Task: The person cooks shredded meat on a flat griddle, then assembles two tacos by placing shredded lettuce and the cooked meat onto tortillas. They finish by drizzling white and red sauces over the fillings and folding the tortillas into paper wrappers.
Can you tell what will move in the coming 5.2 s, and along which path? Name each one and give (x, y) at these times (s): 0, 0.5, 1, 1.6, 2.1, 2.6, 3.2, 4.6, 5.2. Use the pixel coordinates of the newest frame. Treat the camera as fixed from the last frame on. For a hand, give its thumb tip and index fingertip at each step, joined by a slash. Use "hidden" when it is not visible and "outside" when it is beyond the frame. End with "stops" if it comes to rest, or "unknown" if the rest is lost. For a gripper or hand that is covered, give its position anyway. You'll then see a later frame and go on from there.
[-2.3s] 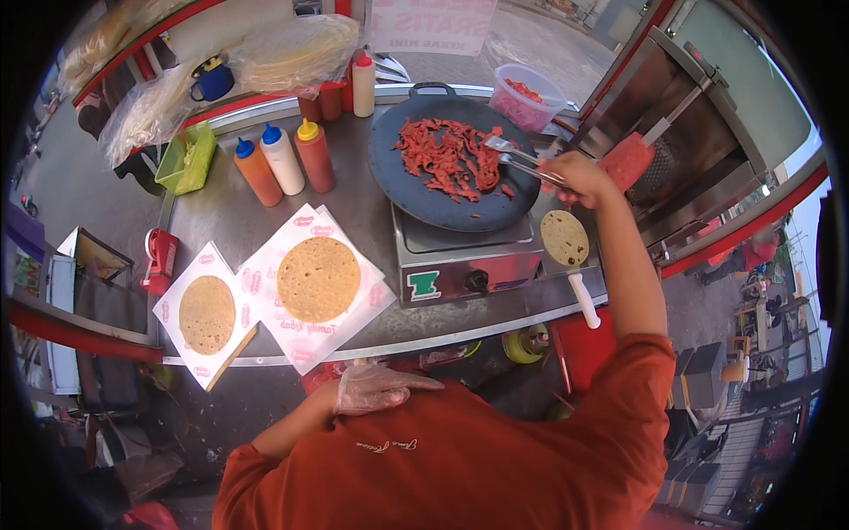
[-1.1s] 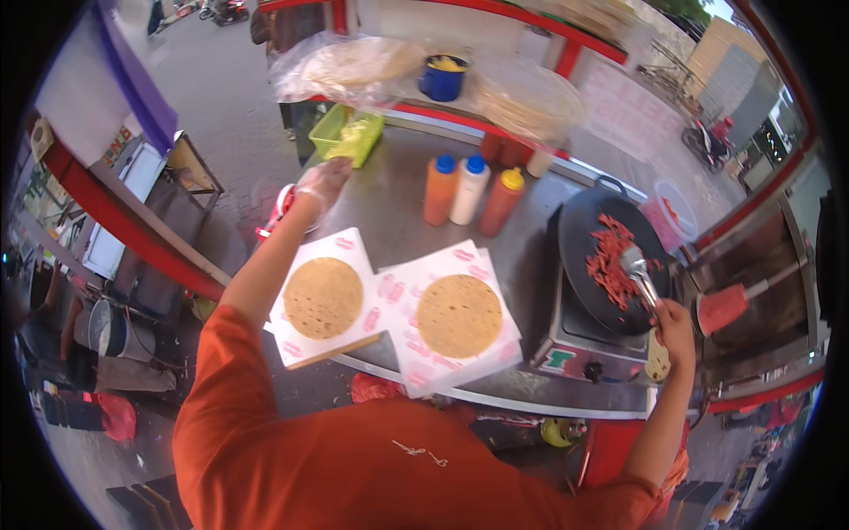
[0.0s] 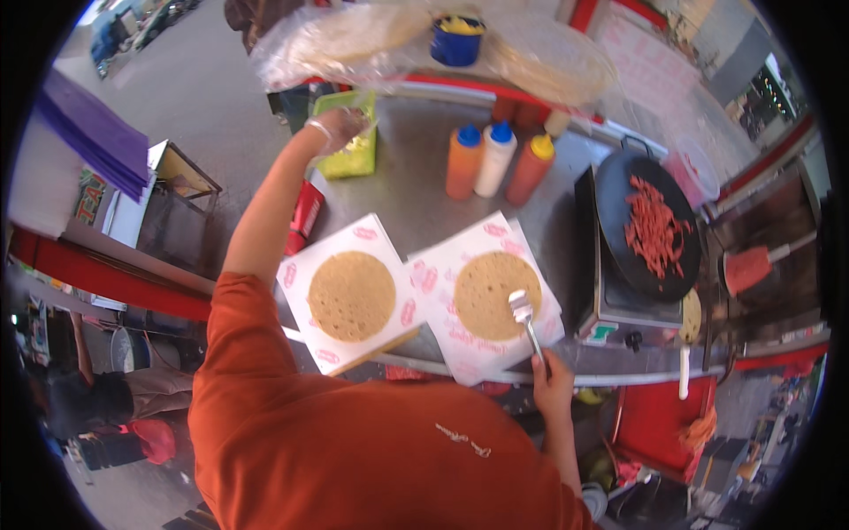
metal tongs: (529, 329) (527, 305) (520, 321) (552, 346) (544, 321) (420, 290) (382, 296) (528, 316) (519, 301)
handful of shredded lettuce: (358, 127) (487, 290) (492, 295) stops
handful of shredded lettuce: hidden hidden hidden hidden hidden hidden hidden (326, 117) (491, 285)
left hand: (364, 128)/(361, 126) (489, 312)/(505, 266) (445, 282)/(460, 245) (355, 147)/(347, 142) (338, 114)/(337, 113) (367, 308)/(352, 260) (328, 302)/(325, 270) (333, 118)/(331, 117) (497, 305)/(500, 266)
right hand: (538, 356)/(542, 346) (533, 340)/(545, 321) (533, 355)/(544, 334) (541, 379)/(552, 367) (547, 354)/(553, 339) (443, 316)/(443, 296) (412, 313)/(408, 288) (531, 351)/(543, 333) (529, 333)/(539, 308)

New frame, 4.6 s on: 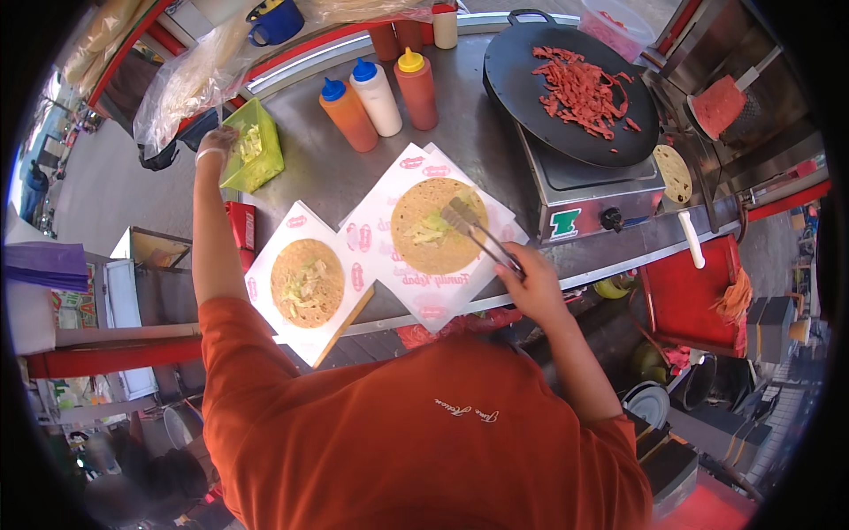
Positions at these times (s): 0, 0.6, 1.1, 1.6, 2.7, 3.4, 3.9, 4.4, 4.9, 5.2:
metal tongs: (482, 235) (467, 223) (495, 242) (492, 224) (464, 236) (466, 237) (669, 145) (634, 90) (624, 70) (639, 98)
handful of shredded lettuce: (235, 138) (430, 218) (431, 227) (435, 227) hidden hidden hidden hidden hidden hidden
left hand: (240, 135)/(240, 136) (446, 236)/(431, 195) (422, 211)/(421, 199) (426, 263)/(427, 251) (292, 286)/(291, 279) (254, 149)/(257, 144) (251, 152)/(249, 148) (233, 239)/(234, 245) (267, 285)/(255, 274) (384, 301)/(377, 286)
right hand: (499, 270)/(506, 247) (492, 251)/(494, 222) (528, 270)/(523, 243) (517, 258)/(517, 229) (492, 272)/(485, 243) (485, 282)/(484, 256) (683, 145)/(677, 160) (662, 115)/(661, 96) (636, 86)/(634, 83) (653, 113)/(660, 115)

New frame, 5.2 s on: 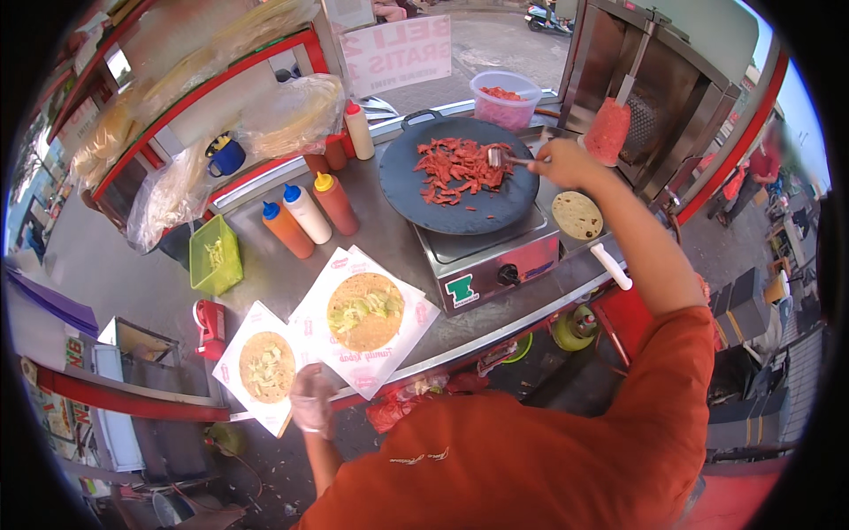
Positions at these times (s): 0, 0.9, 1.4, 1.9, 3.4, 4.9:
metal tongs: (517, 160) (544, 202) (588, 219) (594, 201) (502, 138) (531, 157)
long wooden spatula: hidden (595, 167) (599, 204) (515, 207) (423, 250) (437, 241)
left hand: (326, 375)/(321, 364) (486, 361)/(489, 359) (594, 232)/(584, 232) (515, 286)/(478, 266) (427, 327)/(407, 308) (450, 318)/(427, 293)
right hand: (531, 168)/(541, 167) (567, 225)/(574, 209) (601, 253)/(599, 246) (605, 221)/(606, 205) (517, 149)/(520, 140) (533, 155)/(535, 164)

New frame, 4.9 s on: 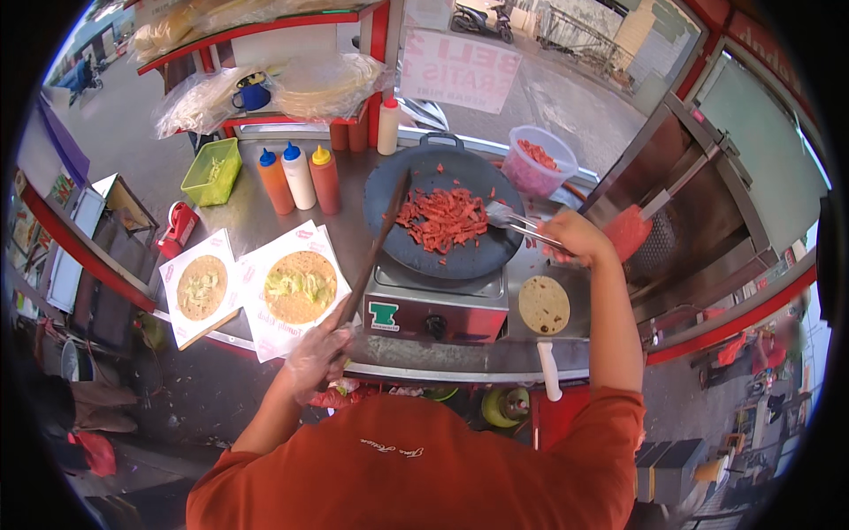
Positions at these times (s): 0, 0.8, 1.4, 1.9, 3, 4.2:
metal tongs: (524, 227) (501, 221) (493, 226) (501, 218) (513, 205) (484, 205)
long wooden spatula: (370, 258) (398, 267) (374, 261) (384, 273) (402, 263) (323, 239)
left hand: (352, 332)/(352, 300) (358, 345)/(361, 314) (340, 337)/(346, 307) (344, 343)/(349, 313) (347, 325)/(360, 300) (288, 322)/(297, 294)
right hand: (526, 225)/(526, 235) (510, 241)/(517, 239) (513, 240)/(520, 238) (527, 237)/(526, 227) (516, 236)/(522, 226) (500, 222)/(504, 207)

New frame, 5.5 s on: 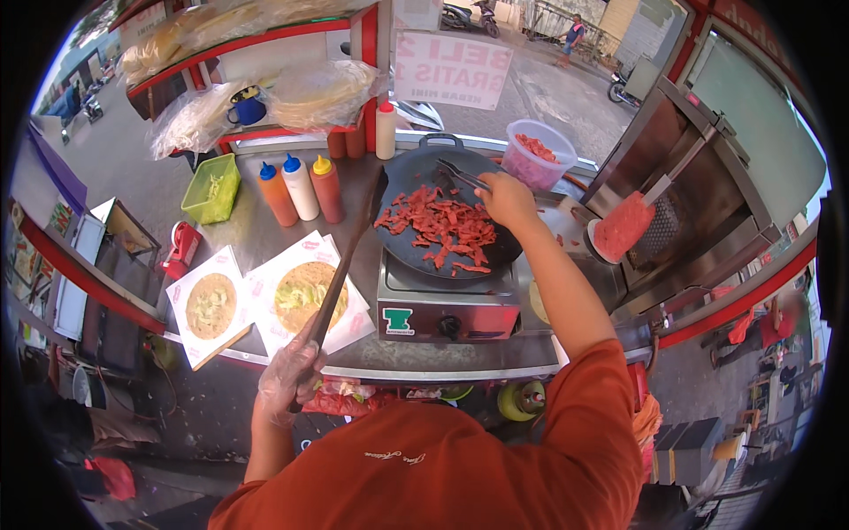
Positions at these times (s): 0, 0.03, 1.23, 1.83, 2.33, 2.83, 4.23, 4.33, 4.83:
metal tongs: (463, 176) (463, 178) (467, 198) (516, 195) (468, 260) (559, 264) (521, 234) (519, 226) (495, 209)
long wooden spatula: (342, 272) (341, 271) (329, 256) (373, 255) (393, 264) (476, 255) (392, 240) (386, 248) (360, 249)
pile of shredded red meat: (440, 227) (440, 227) (446, 228) (457, 224) (461, 222) (539, 223) stops
left hand: (311, 349)/(313, 320) (311, 347)/(314, 319) (305, 333)/(307, 303) (335, 327)/(341, 296) (364, 335)/(362, 301) (463, 330)/(443, 292) (377, 296)/(366, 268) (368, 295)/(362, 268) (334, 318)/(334, 288)
right hand: (482, 193)/(487, 181) (479, 193)/(483, 183) (477, 194)/(485, 207) (533, 214)/(538, 191) (483, 287)/(491, 268) (565, 278)/(571, 269) (528, 262)/(537, 245) (524, 252)/(536, 236) (505, 229)/(513, 217)

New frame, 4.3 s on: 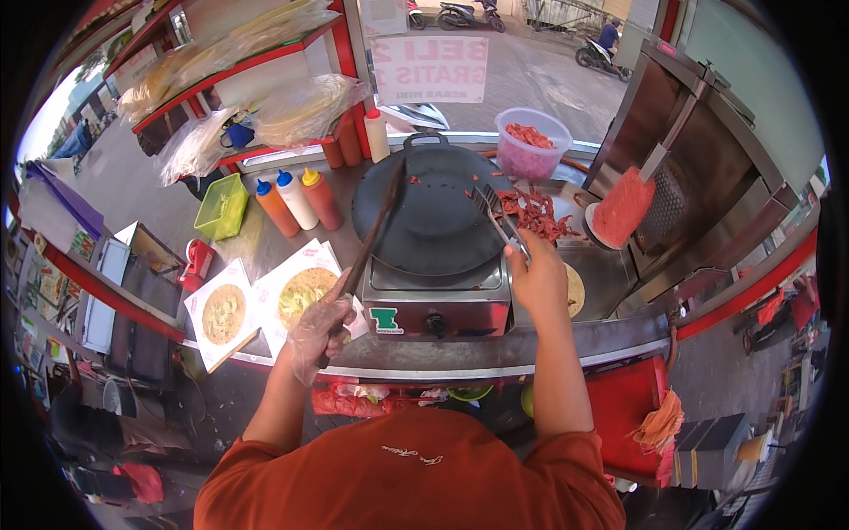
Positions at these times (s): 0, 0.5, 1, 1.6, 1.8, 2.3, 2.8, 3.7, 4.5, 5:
metal tongs: (503, 221) (478, 207) (510, 177) (520, 210) (511, 222) (516, 187) (572, 198) (561, 188) (592, 297) (594, 293)
long wooden spatula: (365, 254) (337, 257) (421, 271) (455, 271) (450, 262) (450, 260) (496, 279) (382, 291) (471, 314) (497, 335)
left hand: (346, 300)/(346, 275) (312, 322)/(320, 296) (392, 332)/(395, 305) (437, 338)/(429, 309) (441, 321)/(426, 292) (442, 326)/(427, 296) (485, 344)/(472, 307) (340, 366)/(351, 331) (405, 394)/(418, 345) (458, 390)/(464, 353)
right hand: (509, 249)/(524, 231) (489, 226)/(498, 213) (519, 198)/(530, 187) (532, 234)/(540, 215) (531, 250)/(538, 228) (524, 209)/(531, 197) (573, 212)/(578, 205) (561, 210)/(574, 212) (599, 313)/(605, 305) (604, 317)/(609, 305)

